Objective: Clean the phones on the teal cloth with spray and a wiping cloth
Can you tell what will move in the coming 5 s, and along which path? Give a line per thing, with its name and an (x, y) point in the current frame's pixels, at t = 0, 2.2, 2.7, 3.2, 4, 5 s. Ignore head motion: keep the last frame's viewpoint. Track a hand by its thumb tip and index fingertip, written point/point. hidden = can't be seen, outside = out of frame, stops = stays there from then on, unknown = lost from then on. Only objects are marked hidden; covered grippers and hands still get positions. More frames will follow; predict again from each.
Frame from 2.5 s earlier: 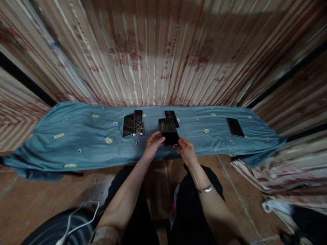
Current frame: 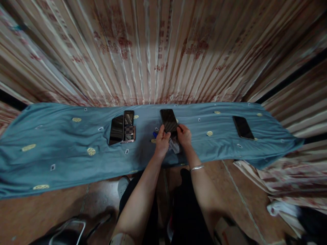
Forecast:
small pale grey wiping cloth: (175, 146) (175, 146) (179, 148) (175, 142) (144, 151) (142, 148)
small spray bottle with blue cap: (156, 135) (156, 135) (156, 135) (156, 135) (161, 139) (167, 141)
left hand: (169, 132)/(164, 123) (155, 176)/(159, 165) (177, 153)/(180, 143) (172, 141)/(174, 142) (144, 154)/(144, 143) (143, 148)/(141, 140)

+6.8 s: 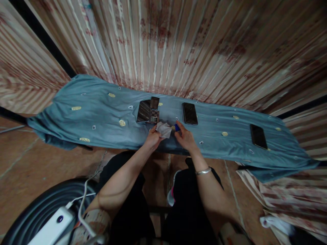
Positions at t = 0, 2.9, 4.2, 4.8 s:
black smartphone with silver edge: (144, 112) (145, 110) (148, 111) (173, 119)
small pale grey wiping cloth: (164, 129) hidden hidden (189, 115)
left hand: (163, 136)/(162, 125) (147, 118)/(139, 110) (151, 121)/(141, 112) (170, 133)/(164, 117)

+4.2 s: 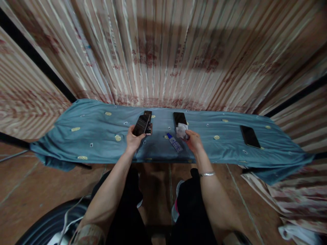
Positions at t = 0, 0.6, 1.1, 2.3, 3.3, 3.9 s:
black smartphone with silver edge: (142, 125) (164, 130) (168, 131) (164, 138) (157, 127) (160, 137)
small pale grey wiping cloth: hidden (180, 124) (181, 123) (174, 124) (149, 132) (163, 124)
left hand: (145, 134)/(136, 126) (164, 143)/(157, 129) (168, 149)/(162, 128) (156, 135)/(163, 136) (145, 130)/(157, 128) (156, 132)/(161, 130)

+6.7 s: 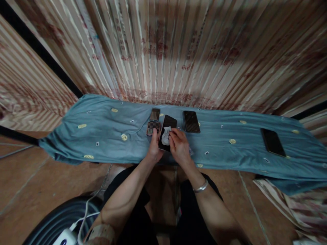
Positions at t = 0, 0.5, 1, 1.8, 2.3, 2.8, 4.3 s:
black smartphone with silver edge: (168, 132) (163, 127) (165, 139) (168, 135) (162, 131) (156, 127) hidden
small pale grey wiping cloth: (166, 135) (158, 142) (166, 124) (177, 125) (169, 130) (161, 139) (153, 141)
left hand: (156, 126)/(170, 129) (151, 127)/(164, 129) (164, 134)/(169, 130) (166, 134)/(170, 131) unknown
right hand: (170, 137)/(165, 132) (161, 147)/(153, 136) (168, 133)/(165, 120) (175, 128)/(173, 122) (168, 132)/(165, 127) (161, 143)/(159, 135) (156, 145)/(149, 138)

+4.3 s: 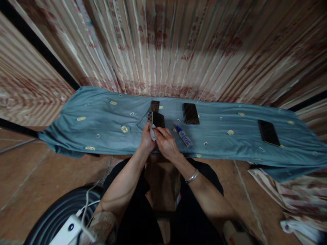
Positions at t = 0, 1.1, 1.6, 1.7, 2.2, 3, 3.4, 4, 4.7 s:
black smartphone with silver edge: hidden (165, 127) (165, 131) (164, 130) (160, 126) (163, 128) (167, 133) (169, 129) (164, 123)
small pale grey wiping cloth: (153, 133) (161, 123) (169, 119) (169, 118) (160, 126) (159, 119) (170, 115) (177, 118) (172, 123)
right hand: (156, 137)/(149, 130) (163, 130)/(161, 119) (169, 124)/(169, 115) (169, 125)/(169, 115) (163, 134)/(158, 122) (164, 132)/(156, 122) (173, 125)/(168, 113) (177, 122)/(174, 113) (170, 124)/(167, 124)

